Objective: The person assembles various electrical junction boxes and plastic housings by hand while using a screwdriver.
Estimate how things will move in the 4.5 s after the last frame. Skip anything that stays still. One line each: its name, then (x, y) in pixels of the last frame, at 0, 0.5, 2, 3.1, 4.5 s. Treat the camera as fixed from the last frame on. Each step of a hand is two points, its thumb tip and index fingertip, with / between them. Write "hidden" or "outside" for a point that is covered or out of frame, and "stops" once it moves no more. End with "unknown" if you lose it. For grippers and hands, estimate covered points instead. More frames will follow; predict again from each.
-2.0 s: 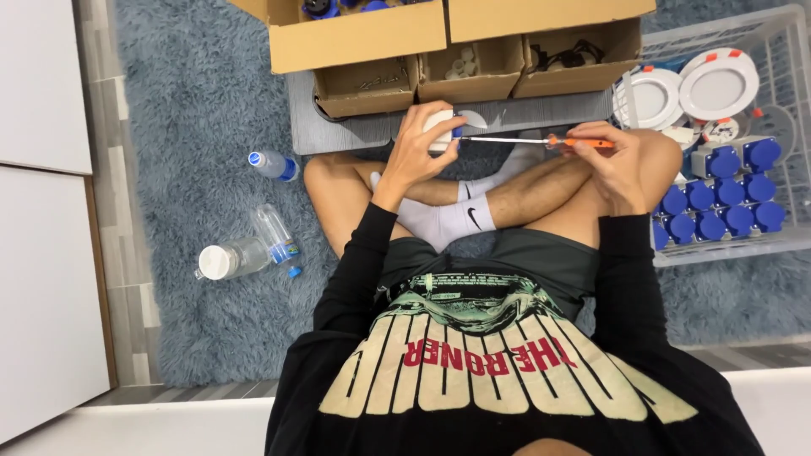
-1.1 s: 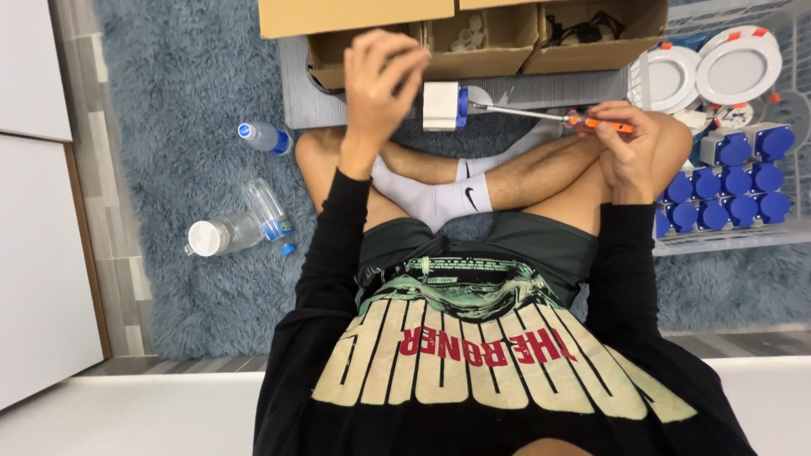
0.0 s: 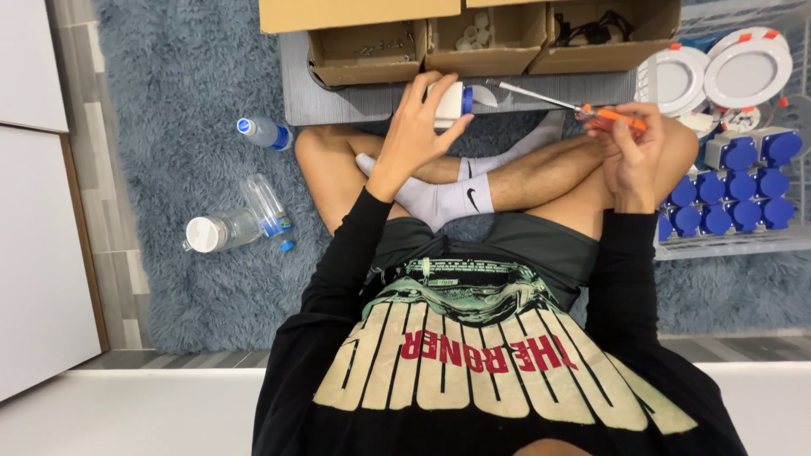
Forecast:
orange-handled screwdriver: (583, 110) (576, 124) (563, 123) stops
left hand: (469, 115)/(455, 78) (475, 122)/(466, 101) (468, 116)/(472, 104) stops
right hand: (616, 117)/(621, 111) (618, 122)/(623, 120) (588, 133)/(604, 123) (593, 116)/(595, 115) (583, 129)/(595, 108)

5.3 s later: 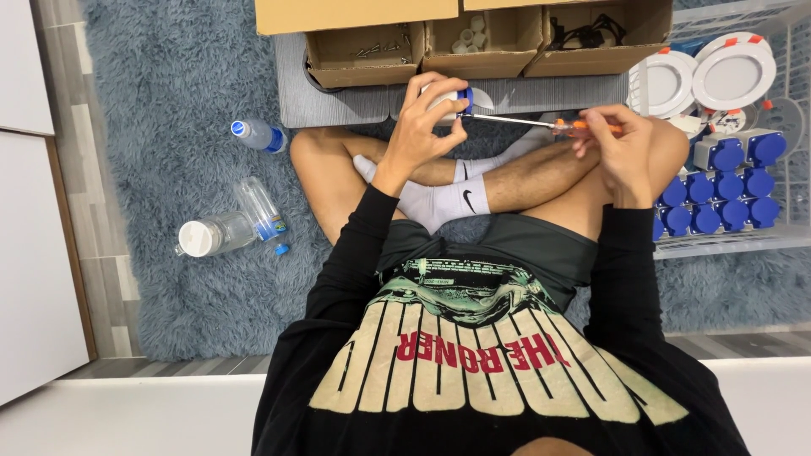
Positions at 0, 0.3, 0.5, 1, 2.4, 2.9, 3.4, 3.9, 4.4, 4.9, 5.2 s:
orange-handled screwdriver: (556, 124) (559, 123) (559, 124) (558, 125) (559, 122) (566, 128) (569, 133) (574, 130) (608, 132) (638, 144) (635, 145)
left hand: (457, 117)/(464, 108) (459, 116)/(465, 109) (460, 116)/(466, 109) (459, 115)/(464, 109) (461, 115)/(462, 111) (461, 119)/(463, 120) (465, 121)/(464, 121) (470, 117)/(468, 116) (465, 116)/(463, 109) (393, 41)/(391, 43) (392, 40)/(385, 48)
right hand: (588, 111)/(582, 116) (583, 128)/(592, 115) (593, 109)/(580, 116) (591, 111)/(578, 116) (587, 119)/(585, 113) (587, 139)/(595, 131) (601, 126)/(598, 126) (600, 141)/(609, 135) (637, 144)/(644, 135) (665, 154)/(670, 146) (662, 156)/(668, 147)

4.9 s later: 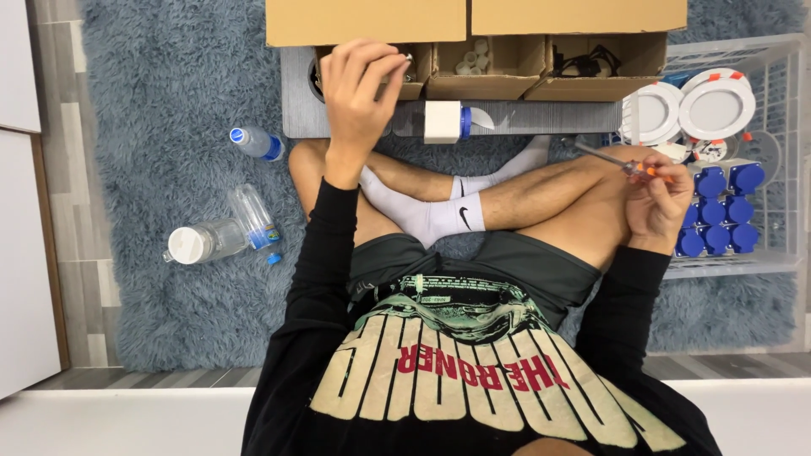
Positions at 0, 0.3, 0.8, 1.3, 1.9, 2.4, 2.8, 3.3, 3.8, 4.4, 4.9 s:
orange-handled screwdriver: (629, 166) (625, 167) (628, 148) (600, 158) (564, 157) (561, 156) (561, 155) (555, 157) stops
left hand: (403, 58)/(401, 59) (401, 57)/(394, 64) (472, 143)/(460, 107) (463, 139)/(462, 104) (466, 148)/(465, 134) (469, 148)/(468, 139) (467, 148)/(471, 138) stops
right hand: (654, 177)/(659, 170) (651, 179)/(656, 170) (667, 169)/(667, 159) (643, 160)/(644, 159) (606, 156)/(610, 154) (603, 153)/(607, 152) (602, 149)/(605, 150) (585, 155)/(592, 152) (581, 147)/(577, 156) (583, 144)/(571, 162) (585, 144)/(572, 147)

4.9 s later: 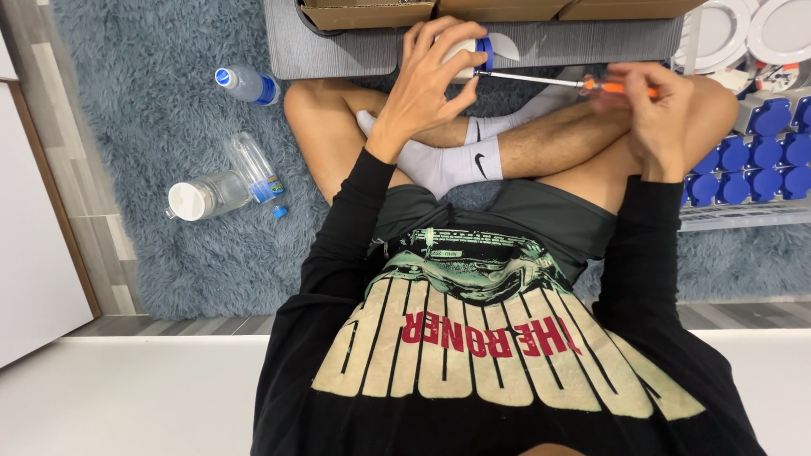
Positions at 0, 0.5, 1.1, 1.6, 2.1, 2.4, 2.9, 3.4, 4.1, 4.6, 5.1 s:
orange-handled screwdriver: (583, 85) (583, 83) (581, 93) (586, 96) (588, 94) (596, 93) (598, 62) (582, 53) (579, 59) stops
white plastic housing: (459, 58) (458, 60) (461, 68) (460, 65) (457, 67) (453, 62) (451, 64) (451, 64) (448, 66) stops
blue lidded socket with black back: (485, 54) (483, 55) (486, 64) (486, 61) (483, 63) (480, 59) (482, 64) (482, 64) (478, 66) (482, 74) (497, 111)
left hand: (474, 78)/(481, 63) (471, 80)/(478, 65) (473, 89)/(479, 78) (475, 88)/(478, 79) (477, 85)/(478, 78) (482, 77)/(482, 76) (429, 36)/(427, 27) (377, 1)/outside (458, 94)/(461, 72) (458, 93)/(463, 75) (449, 123)/(452, 109)
right hand: (625, 67)/(609, 71) (612, 94)/(625, 74) (613, 99)/(616, 86) (610, 106)/(620, 92) (624, 93)/(620, 86) (633, 94)/(629, 86) (633, 61)/(634, 52) (602, 61)/(611, 49) (527, 92)/(533, 67) (466, 99)/(476, 51) (483, 138)/(516, 74)

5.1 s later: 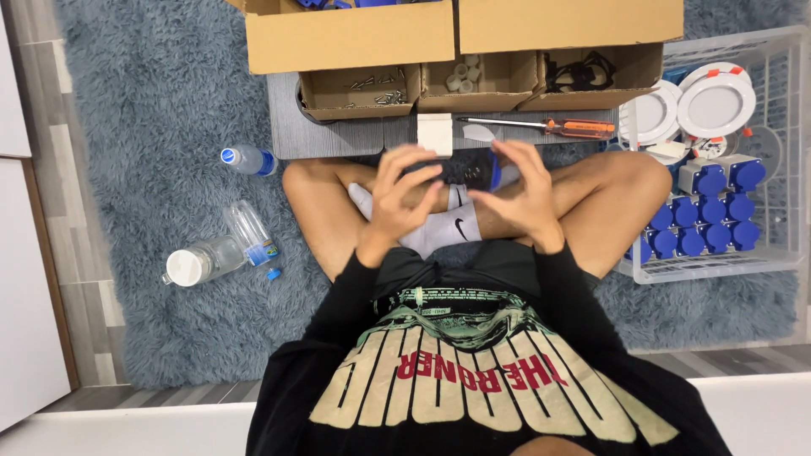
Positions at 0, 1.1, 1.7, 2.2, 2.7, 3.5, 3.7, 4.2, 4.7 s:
orange-handled screwdriver: (545, 124) (545, 124) (545, 124) (545, 124) (551, 132) (527, 207) (523, 205) (532, 199) (519, 193)
blue lidded socket with black back: (482, 171) (462, 218) (403, 194) (416, 199) (419, 213) (424, 196) (426, 192) (437, 191) (415, 183)
left hand: (440, 181)/(442, 169) (448, 213)/(460, 197) (376, 197)/(396, 176) (391, 210)/(408, 180) (398, 205)/(413, 198) (460, 214)/(431, 184) (467, 203)/(439, 178) (460, 188)/(447, 177) (440, 172)/(423, 169)
right hand: (470, 193)/(495, 140) (471, 214)/(468, 214) (613, 150)/(590, 170) (571, 134)/(578, 127) (557, 132)/(526, 120) (516, 201)/(506, 192) (517, 197)/(489, 194) (519, 187)/(492, 190) (497, 179)/(477, 184)

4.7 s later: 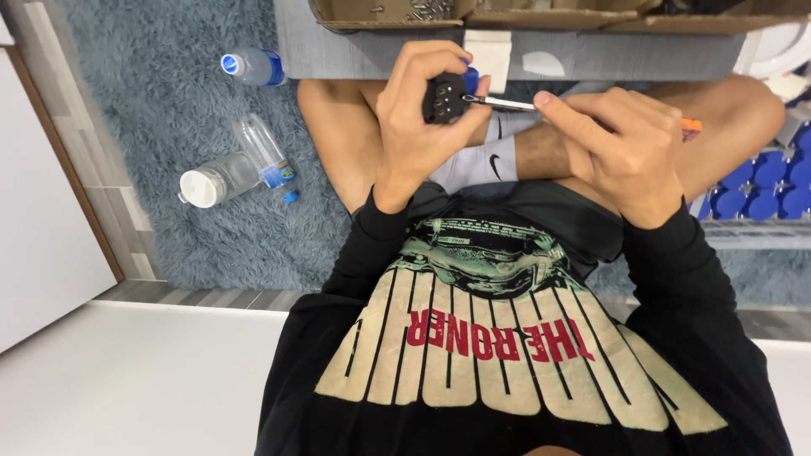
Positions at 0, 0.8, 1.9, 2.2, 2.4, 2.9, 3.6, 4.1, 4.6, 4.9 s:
orange-handled screwdriver: (589, 114) (600, 116) (606, 120) (584, 126) (577, 129) (561, 111) (539, 147) (582, 141) (614, 105) (563, 147)
blue lidded socket with black back: (451, 96) (477, 97) (484, 91) (483, 94) (481, 92) (455, 75) (497, 116) (507, 123) (518, 119) (505, 121)
left hand: (487, 78)/(463, 73) (508, 86)/(492, 72) (518, 81)/(502, 67) (515, 78)/(498, 72) (509, 71)/(495, 67) (494, 88)/(464, 45) (482, 83)/(522, 85) (487, 93)/(526, 103) (503, 93)/(528, 118) (491, 89)/(522, 94)
right hand: (565, 93)/(536, 99) (574, 96)/(544, 99) (554, 105)/(545, 104) (565, 118)/(537, 107) (543, 123)/(532, 109) (541, 110)/(553, 89) (478, 116)/(518, 75) (520, 159)/(533, 96) (588, 95)/(555, 94) (483, 158)/(527, 82)

